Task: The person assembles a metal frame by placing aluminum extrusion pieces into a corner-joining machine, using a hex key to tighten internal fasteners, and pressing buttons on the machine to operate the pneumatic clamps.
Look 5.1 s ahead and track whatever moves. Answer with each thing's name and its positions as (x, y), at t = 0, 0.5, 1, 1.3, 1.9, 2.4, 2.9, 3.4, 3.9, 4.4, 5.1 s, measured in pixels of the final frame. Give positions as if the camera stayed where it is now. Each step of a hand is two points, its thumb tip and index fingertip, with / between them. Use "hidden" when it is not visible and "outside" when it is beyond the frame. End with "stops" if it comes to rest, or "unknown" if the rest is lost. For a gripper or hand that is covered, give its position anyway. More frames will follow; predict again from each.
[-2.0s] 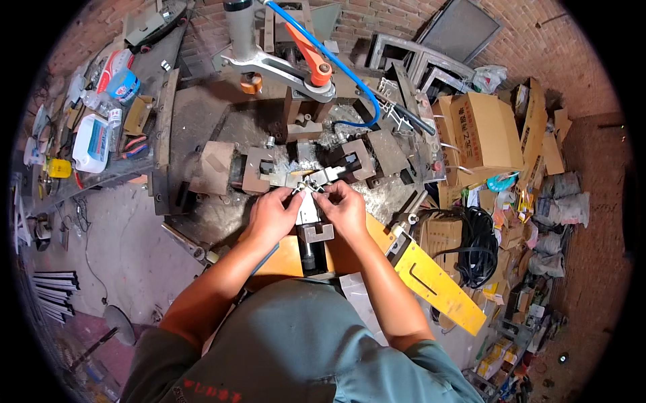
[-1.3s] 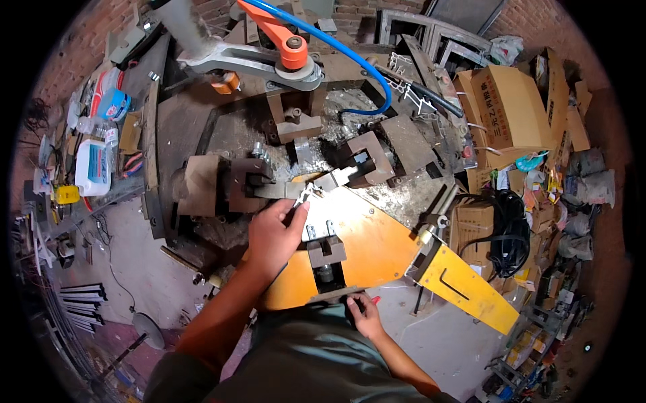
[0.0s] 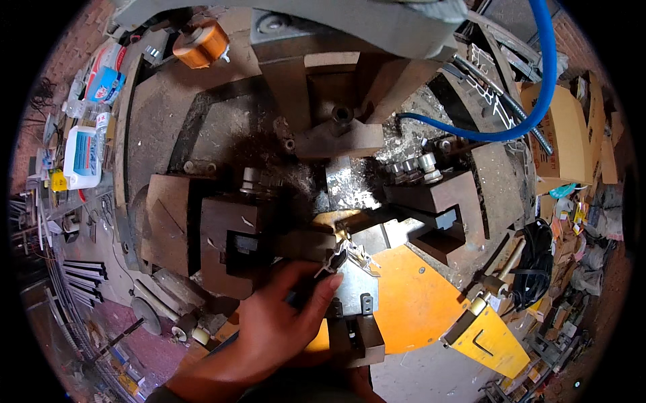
L-shaped aluminum corner connector: (345, 252) (345, 250) (343, 244) (341, 238) (347, 228) (345, 227) (346, 216) (348, 205) (350, 220) (350, 215) (350, 222)
left hand: (334, 280)/(320, 276) (332, 282)/(319, 274) (335, 277)/(321, 269) (332, 268)/(317, 263) (333, 248)/(320, 251) (334, 240)/(321, 252) (337, 235)/(319, 233) (333, 227)/(313, 225) (337, 238)/(315, 246) (337, 236)/(318, 239) (337, 237)/(318, 240)
right hand: (354, 349)/(336, 337) (353, 347)/(335, 338) (362, 350)/(339, 341) (347, 355)/(345, 344) (335, 339)/(337, 339) (334, 336)/(336, 332) (339, 341)/(332, 339) (334, 337)/(335, 336) (334, 340)/(339, 336) (332, 340)/(338, 335) (326, 342)/(335, 333)

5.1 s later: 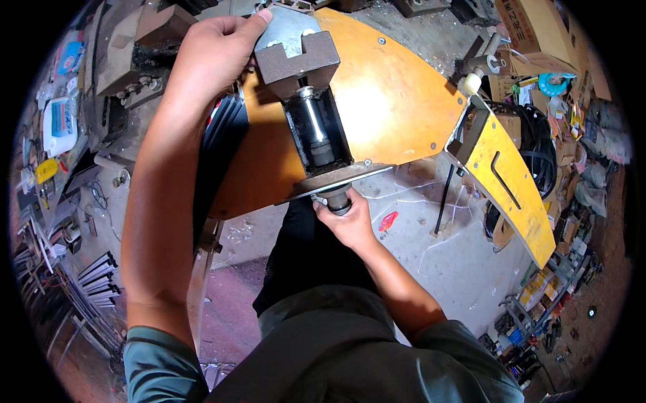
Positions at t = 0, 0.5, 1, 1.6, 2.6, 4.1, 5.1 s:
L-shaped aluminum corner connector: (284, 4) (281, 8) (283, 11) (287, 12) (280, 12) (285, 20) (283, 18)
left hand: (270, 12)/(262, 42) (270, 26)/(262, 51) (275, 27)/(262, 54) (276, 29)/(268, 51) (276, 36)/(264, 56) (270, 51)/(265, 65) (275, 41)/(272, 50)
right hand: (314, 205)/(323, 194) (317, 205)/(333, 197) (321, 207)/(326, 197) (320, 207)/(329, 196) (306, 26)/(309, 40) (308, 50)/(313, 35) (308, 41)/(316, 31)

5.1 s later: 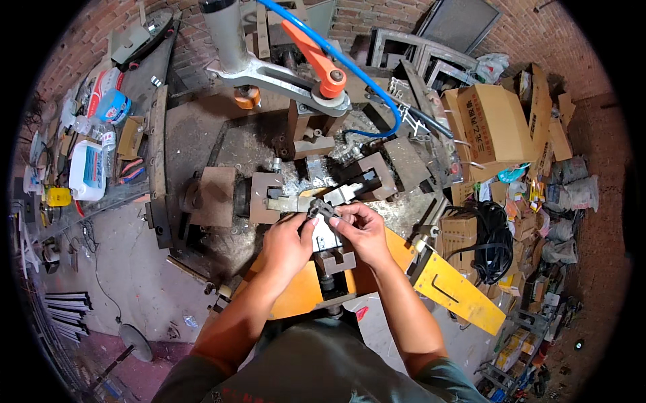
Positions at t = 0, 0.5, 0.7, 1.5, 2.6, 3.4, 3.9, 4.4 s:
L-shaped aluminum corner connector: (321, 208) (322, 202) (327, 206) (429, 210) (412, 158) stops
long dark aluminum extrusion with white film: (276, 293) (276, 293) (276, 293) (238, 316) (218, 345) (219, 339) stops
left hand: (314, 220)/(308, 220) (309, 213)/(300, 215) (309, 214)/(299, 210) (244, 285)/(237, 279) (225, 290)/(217, 291) (226, 290)/(222, 295) (223, 292)/(219, 295) (225, 297)/(220, 298)
right hand: (331, 221)/(336, 214) (331, 214)/(336, 202) (336, 218)/(341, 206) (423, 206)/(425, 206) (440, 159)/(439, 146) (434, 165)/(438, 160) (442, 149)/(440, 145) (423, 108)/(421, 102)

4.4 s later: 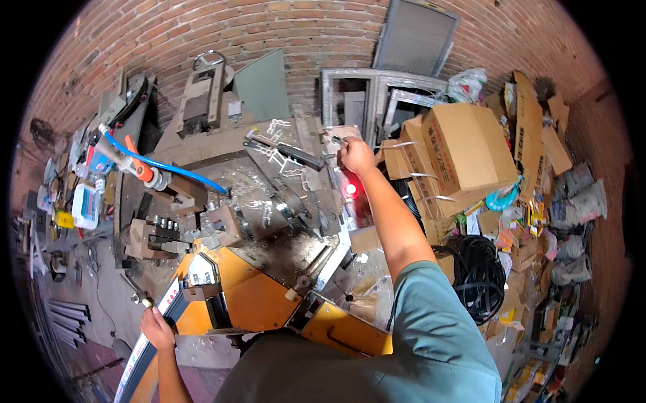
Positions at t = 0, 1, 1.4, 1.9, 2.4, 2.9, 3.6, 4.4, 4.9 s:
black hex key: (345, 344) (345, 344) (345, 344) (345, 344) (345, 344) (356, 339) (363, 342) (369, 336) hidden
long dark aluminum extrusion with white film: (149, 337) (150, 339) (151, 343) (149, 336) (152, 333) (150, 338) (149, 343) (149, 329) (154, 319)
left hand: (155, 309)/(155, 311) (159, 307)/(158, 308) (161, 309)/(160, 311) (159, 305)/(157, 306) (167, 306)/(160, 297) (173, 307)/(158, 296) (158, 331)/(147, 326) (163, 314)/(148, 311) (164, 307)/(150, 303)
right hand: (344, 148)/(346, 141) (340, 139)/(343, 133) (337, 138)/(343, 136) (370, 206)/(371, 199) (367, 338)/(377, 331) (371, 341)/(378, 342) (374, 341)/(378, 340) (381, 337)/(383, 337) (377, 221)/(387, 234)

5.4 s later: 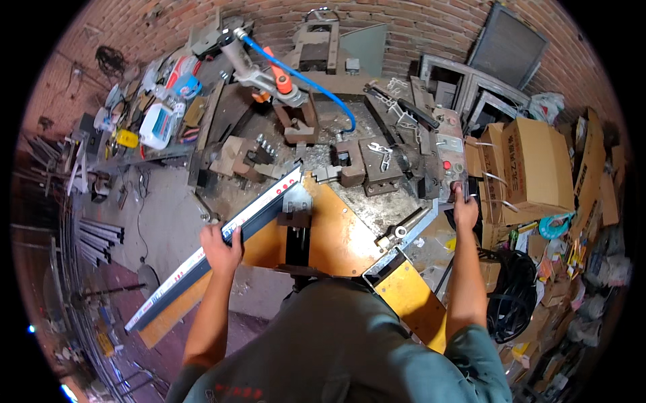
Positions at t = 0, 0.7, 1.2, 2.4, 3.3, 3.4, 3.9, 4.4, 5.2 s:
long dark aluminum extrusion with white film: (213, 250) (218, 241) (224, 233) (236, 222) (237, 221) (238, 219) (239, 218) (240, 218) (231, 224)
left hand: (238, 230)/(223, 224) (285, 196)/(259, 201) (276, 199)/(251, 206) (277, 202)/(255, 208) (277, 202)/(256, 209) (279, 201)/(258, 208) (279, 200)/(256, 205) (279, 201)/(258, 205) (282, 192)/(269, 190)
right hand: (456, 187)/(464, 200) (404, 282)/(409, 285) (394, 291)/(399, 292) stops

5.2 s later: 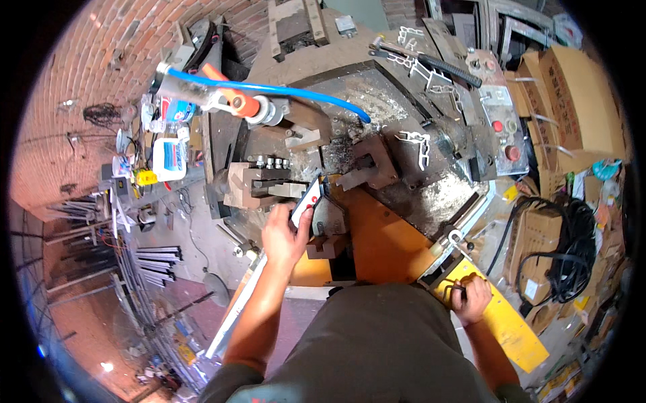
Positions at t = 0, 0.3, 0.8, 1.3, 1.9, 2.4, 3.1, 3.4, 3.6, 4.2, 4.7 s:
black hex key: (456, 289) (458, 284) (346, 213) (272, 154) (275, 138) (284, 142) (278, 142) (270, 152) (281, 150) (290, 152) (315, 157)
long dark aluminum extrusion with white film: (261, 265) (242, 292) stops
left hand: (309, 210)/(295, 210) (325, 172)/(310, 169) (337, 233)/(341, 221) (264, 178)/(265, 172) (259, 157)/(260, 150) (275, 159)/(272, 173) (266, 163)/(265, 166) (245, 176)/(239, 152) (246, 157)/(255, 165) (284, 156)/(282, 181) (305, 151)/(313, 163)
right hand: (458, 284)/(464, 286) (457, 286)/(462, 284) (361, 217)/(354, 211) (384, 237)/(382, 231) (386, 239)/(383, 232) (389, 238)/(388, 230) (322, 216)/(322, 212) (279, 148)/(247, 161) (288, 151)/(248, 162) (276, 163)/(254, 174) (318, 170)/(320, 180)

